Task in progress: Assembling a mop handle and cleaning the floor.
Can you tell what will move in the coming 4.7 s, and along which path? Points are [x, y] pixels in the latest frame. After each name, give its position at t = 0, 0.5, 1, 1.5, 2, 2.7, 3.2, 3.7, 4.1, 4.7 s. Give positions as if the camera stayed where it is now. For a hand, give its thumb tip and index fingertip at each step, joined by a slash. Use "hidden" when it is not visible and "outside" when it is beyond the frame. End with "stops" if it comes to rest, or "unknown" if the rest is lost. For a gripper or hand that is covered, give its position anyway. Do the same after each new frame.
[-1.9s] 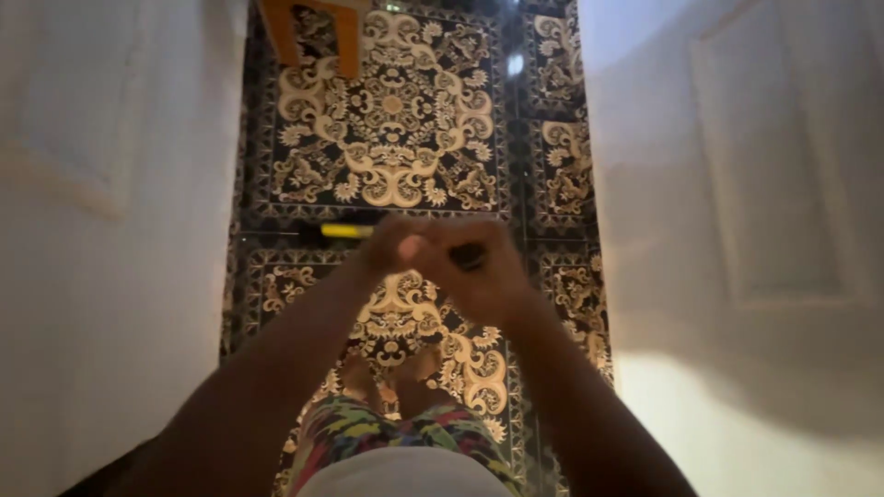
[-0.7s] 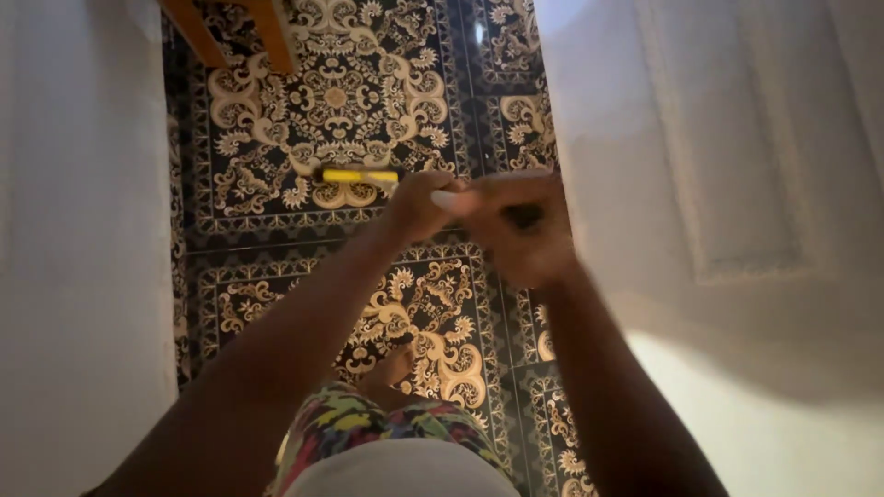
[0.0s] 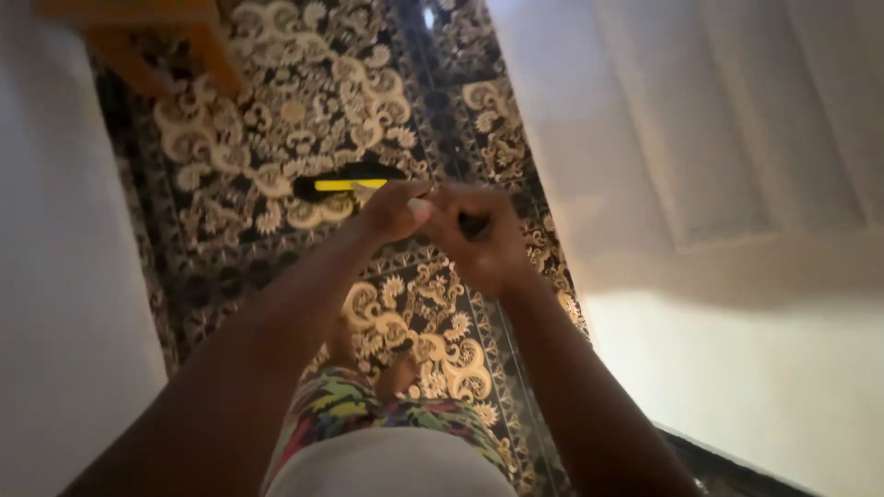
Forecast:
long-handled broom with yellow head: [389, 199] [422, 210] [425, 176] [498, 205] [527, 170] [533, 154] [573, 149] [545, 87] [614, 97] [593, 55]
left hand: [439, 212]/[433, 209] [479, 206]/[469, 219] [472, 183]/[469, 190] [527, 209]/[518, 217] [548, 179]/[541, 187] [553, 171]/[549, 173] [587, 168]/[573, 181] [553, 133]/[548, 121] [606, 113]/[598, 122] [592, 84]/[576, 92]
right hand: [425, 209]/[447, 234] [516, 108]/[521, 153] [458, 156]/[479, 195] [590, 112]/[590, 164] [606, 158]/[594, 184] [617, 117]/[605, 150] [741, 42]/[729, 75] [600, 88]/[602, 113] [724, 8]/[733, 38] [672, 49]/[669, 69]

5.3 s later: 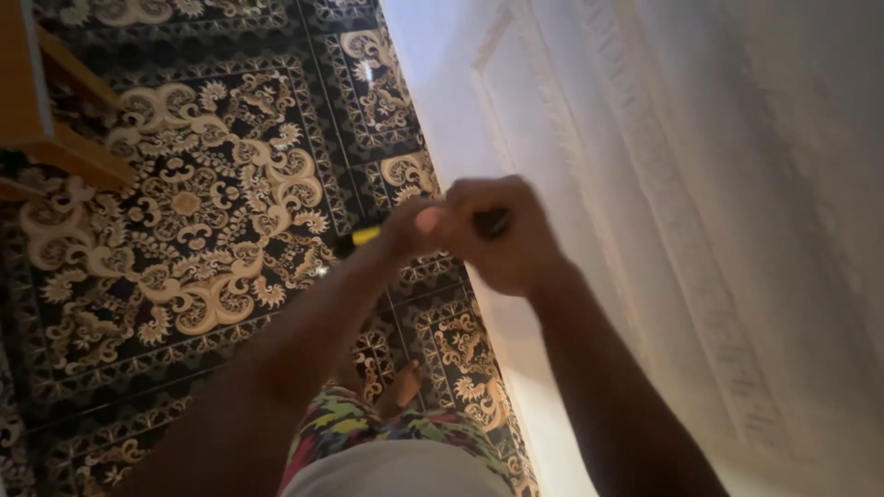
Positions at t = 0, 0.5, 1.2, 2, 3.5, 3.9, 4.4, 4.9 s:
long-handled broom with yellow head: [409, 228] [424, 220] [406, 181] [381, 199] [224, 303] [191, 352] [107, 333] outside
left hand: [466, 214]/[466, 221] [478, 213]/[470, 226] [454, 190]/[446, 184] [412, 150]/[429, 162] [297, 297]/[293, 291] [272, 320]/[275, 317] [195, 315]/[194, 308] [45, 327]/[78, 345]
right hand: [429, 215]/[466, 245] [485, 198]/[499, 226] [417, 179]/[456, 201] [368, 157]/[396, 172] [80, 379]/[150, 393] [30, 471]/[101, 475] outside outside

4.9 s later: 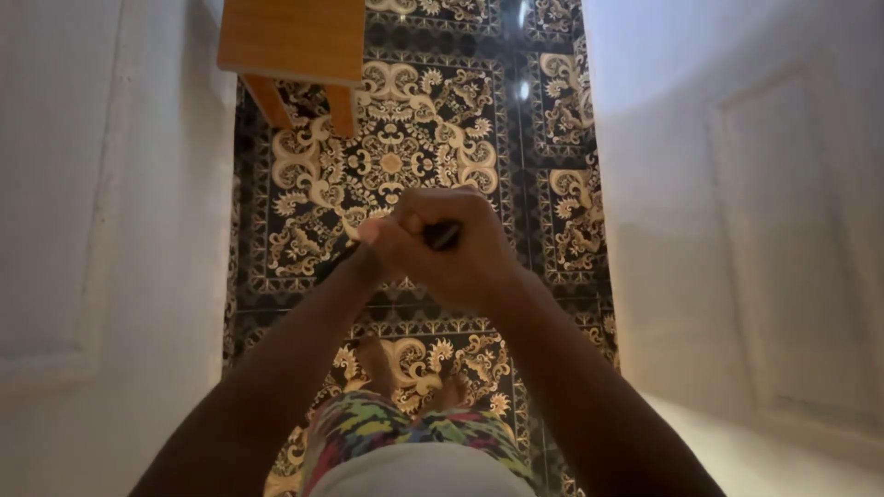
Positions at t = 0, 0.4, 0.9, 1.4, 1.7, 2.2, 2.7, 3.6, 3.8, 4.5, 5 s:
long-handled broom with yellow head: [380, 242] [395, 203] [393, 244] [422, 181] [481, 137] [589, 131] [682, 132] [700, 159] [506, 169] stops
left hand: [437, 221]/[439, 243] [446, 219]/[431, 220] [450, 210]/[443, 216] [479, 168]/[467, 165] [524, 104]/[512, 118] [639, 114]/[626, 111] [723, 118]/[718, 116] [726, 152]/[730, 118] [655, 126]/[647, 96] [310, 103]/[290, 102] [248, 60]/[221, 55]
right hand: [385, 229]/[413, 248] [389, 245]/[426, 268] [413, 173]/[441, 204] [490, 164]/[514, 175] [632, 1]/[630, 7] outside/[776, 13] [846, 45]/[835, 56] [792, 98]/outside [704, 88]/[793, 57] [455, 99]/[466, 89] [406, 52]/[422, 38]

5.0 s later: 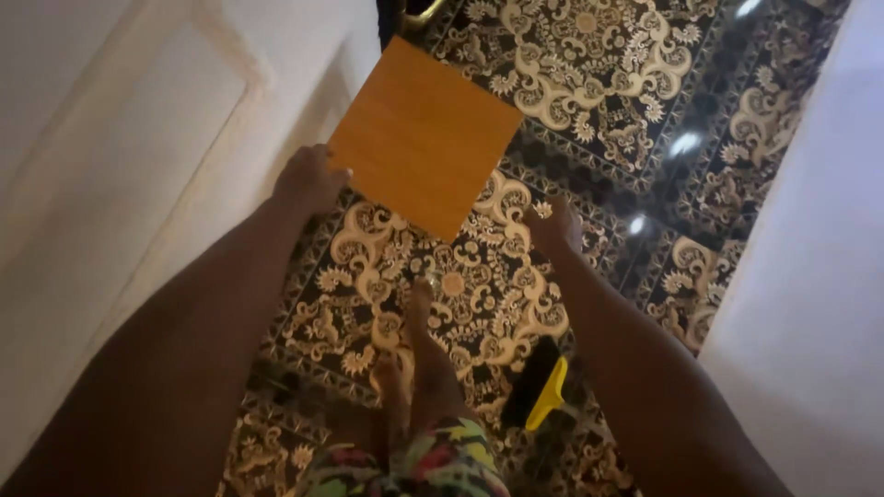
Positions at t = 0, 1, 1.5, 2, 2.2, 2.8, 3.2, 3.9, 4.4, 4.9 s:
square wooden stool: [421, 138] [422, 164] [392, 253] [355, 302] [317, 312] [232, 427] [214, 439] [220, 412] [199, 412] [199, 412]
left hand: [349, 173]/[328, 152] [353, 164]/[331, 163] [297, 271]/[301, 298] [247, 372]/[259, 392] [232, 406]/[248, 422] outside outside [212, 496]/[225, 495] [234, 415]/[193, 425] [403, 356]/[387, 328]
right hand: [523, 213]/[551, 201] [506, 176]/[485, 184] [476, 205]/[471, 222] [428, 215]/[438, 241] [402, 234]/[417, 258] [273, 305]/[306, 309] [242, 339]/[271, 339] [288, 313]/[274, 298] [246, 281]/[257, 229] [553, 246]/[577, 242]

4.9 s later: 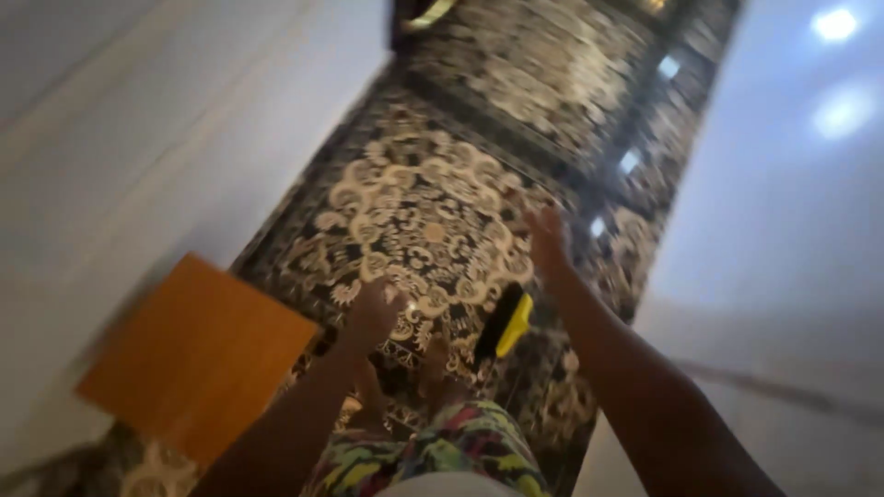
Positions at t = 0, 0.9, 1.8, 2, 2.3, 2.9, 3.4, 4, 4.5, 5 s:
long-handled broom with yellow head: [663, 363] [757, 404] [613, 316] [573, 285] [573, 268] [520, 271] [551, 228] [531, 211] [497, 140] [451, 143]
left hand: [401, 295]/[387, 279] [744, 421]/[737, 385] [620, 313]/[608, 322] [576, 294]/[575, 297] [570, 284]/[555, 292] [535, 275]/[521, 282] [569, 232]/[546, 248] [539, 221]/[528, 229] [517, 174]/[497, 187] [474, 163]/[466, 174]
right hand: [527, 217]/[546, 218] outside [789, 282]/[773, 305] [661, 314]/[650, 331] [694, 304]/[676, 307] [610, 254]/[592, 272] [773, 170]/[741, 201] [635, 147]/[614, 175] outside [560, 8]/[549, 60]

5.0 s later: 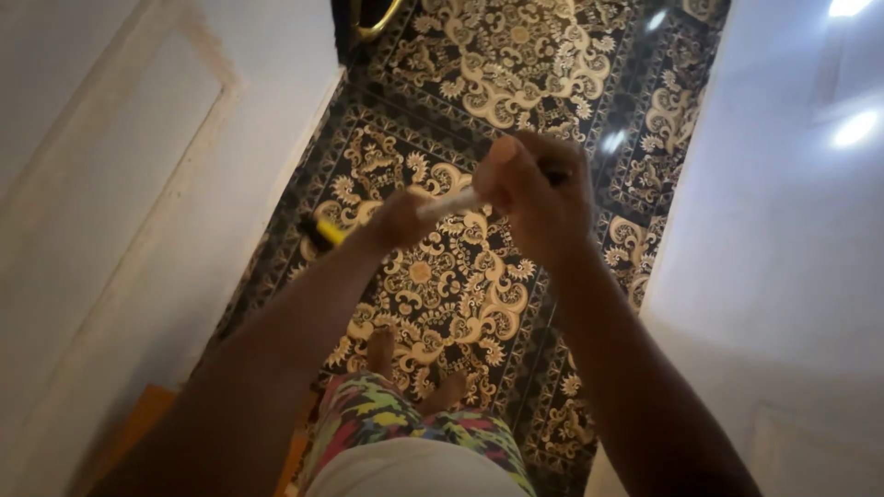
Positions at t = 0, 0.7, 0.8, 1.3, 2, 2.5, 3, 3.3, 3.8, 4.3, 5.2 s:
long-handled broom with yellow head: [407, 217] [378, 223] [368, 229] [395, 162] [488, 200] outside outside outside outside outside outside
left hand: [439, 208]/[431, 219] [417, 200]/[416, 209] [401, 212]/[399, 228] [434, 147]/[433, 168] [506, 207]/[499, 197] outside outside outside outside outside outside
right hand: [513, 147]/[505, 197] [434, 59]/[449, 97] [386, 119]/[415, 149] [429, 168]/[461, 201] [520, 220]/[543, 244] outside outside unknown

